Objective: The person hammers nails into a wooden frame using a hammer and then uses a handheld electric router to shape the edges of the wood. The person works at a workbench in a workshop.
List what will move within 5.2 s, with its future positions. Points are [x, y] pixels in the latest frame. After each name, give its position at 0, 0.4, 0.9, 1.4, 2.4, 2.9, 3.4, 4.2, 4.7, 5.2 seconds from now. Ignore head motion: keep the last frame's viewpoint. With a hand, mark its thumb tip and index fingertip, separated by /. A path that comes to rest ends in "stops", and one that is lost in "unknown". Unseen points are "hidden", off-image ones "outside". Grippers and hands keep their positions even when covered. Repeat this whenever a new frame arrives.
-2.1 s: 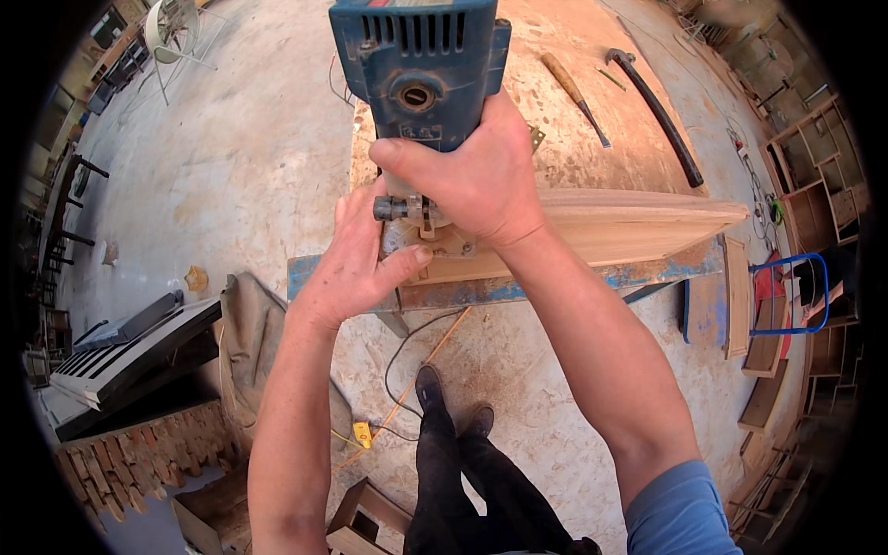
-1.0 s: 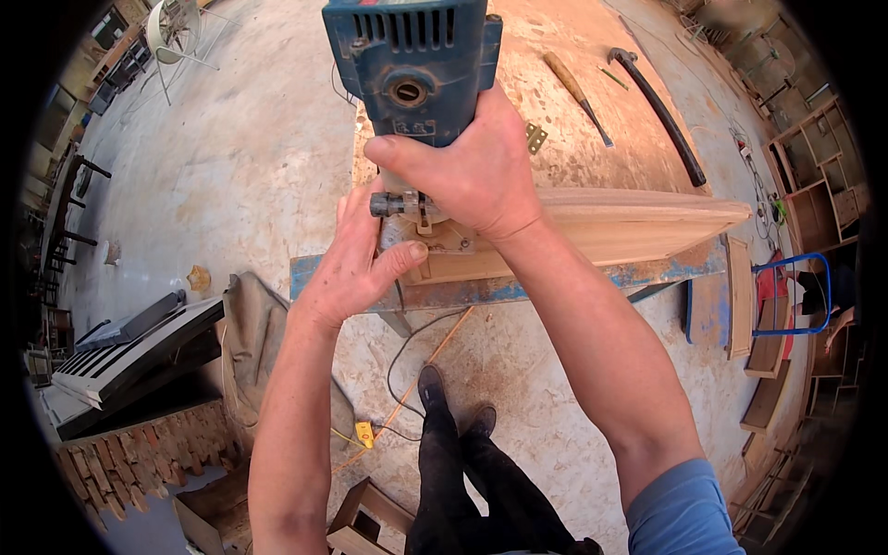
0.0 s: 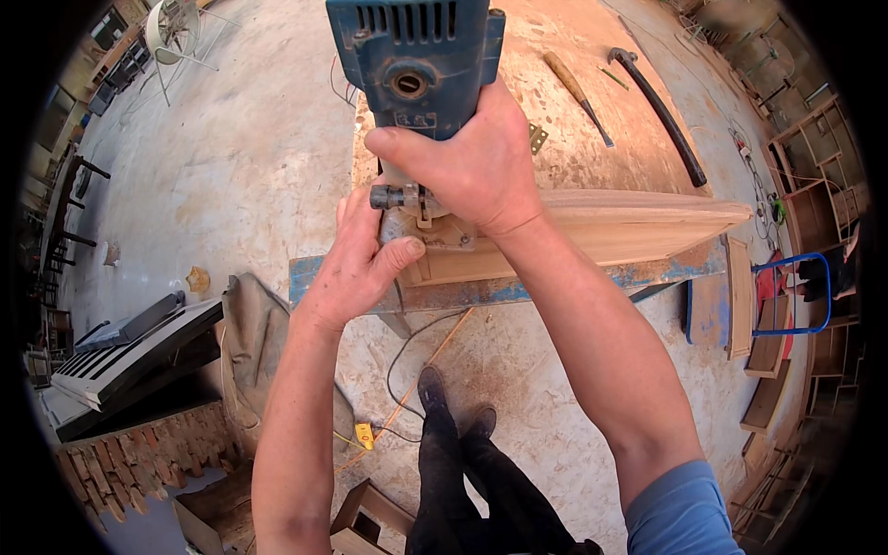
blue corded electric router: [413, 93] [422, 98] [410, 107] [406, 101] [403, 93] [402, 91] [396, 97] [421, 89] [430, 88] [459, 83]
left hand: [430, 245]/[396, 181] [434, 246]/[396, 182] [427, 256]/[404, 186] [425, 249]/[402, 204] [426, 242]/[392, 219] [423, 238]/[401, 202] [419, 243]/[400, 198] [434, 238]/[401, 183] stops
right hand: [366, 144]/[426, 79] [373, 141]/[430, 79] [359, 155]/[418, 86] [359, 151]/[418, 86] [357, 143]/[422, 78] [358, 141]/[420, 75] [350, 147]/[415, 81] [372, 133]/[428, 75] [377, 133]/[429, 72] [408, 127]/[456, 70]

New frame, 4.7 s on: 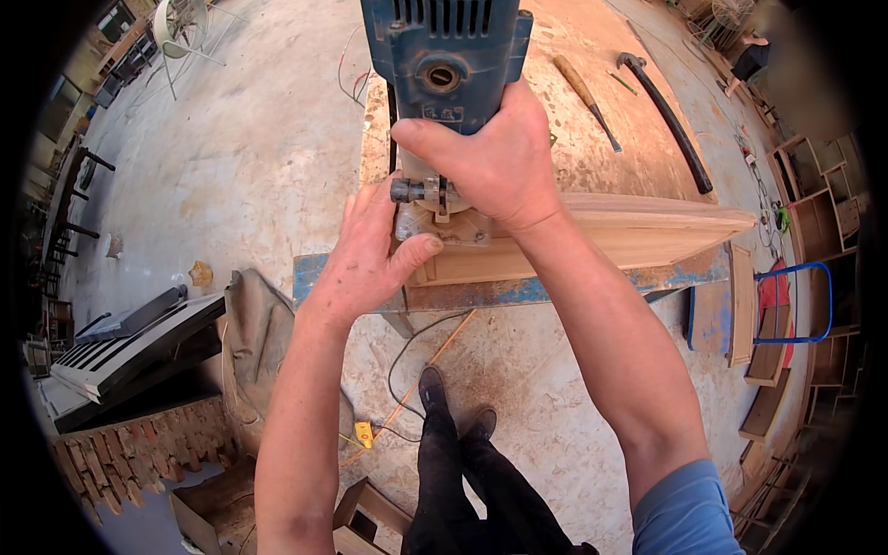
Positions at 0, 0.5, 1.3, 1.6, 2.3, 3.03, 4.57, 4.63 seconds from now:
blue corded electric router: [444, 89] [473, 85] [474, 84] [482, 82] [493, 86] [500, 99] [621, 267] [650, 269]
left hand: [445, 240]/[410, 188] [443, 236]/[407, 188] [449, 240]/[403, 199] [451, 239]/[400, 186] [452, 239]/[398, 185] [441, 264]/[402, 180] [472, 370]/[468, 344] [512, 364]/[502, 334]
right hand: [390, 132]/[442, 72] [421, 127]/[470, 72] [420, 124]/[470, 75] [431, 121]/[479, 72] [443, 125]/[493, 75] [456, 146]/[502, 87] [624, 328]/[637, 238] [654, 327]/[666, 242]

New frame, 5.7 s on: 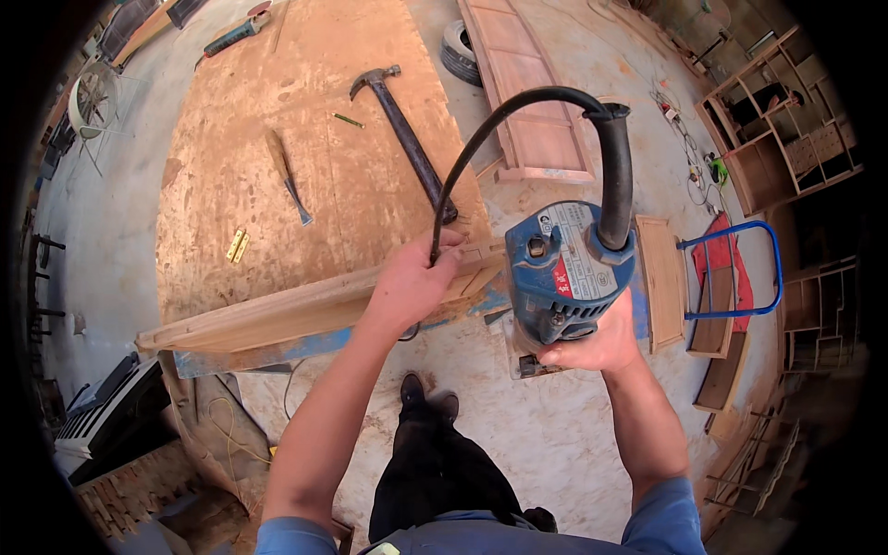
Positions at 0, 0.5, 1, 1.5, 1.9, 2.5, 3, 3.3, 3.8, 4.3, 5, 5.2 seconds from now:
blue corded electric router: [566, 277] [501, 206] [471, 199] [462, 201] [452, 194] [448, 193] [445, 190] stops
left hand: [456, 264]/[451, 247] [321, 243]/[310, 260] [437, 314]/[398, 237] [439, 310]/[406, 241] [432, 301]/[408, 253] [427, 295]/[405, 242] [426, 295]/[406, 245] [427, 294]/[406, 247] [427, 293]/[402, 259] [427, 292]/[402, 258] [429, 288]/[404, 252] [431, 289]/[404, 260]
right hand: [528, 356]/[544, 262] [456, 273]/[477, 215] [440, 254]/[456, 198] [431, 245]/[442, 197] [420, 235]/[434, 186] stops

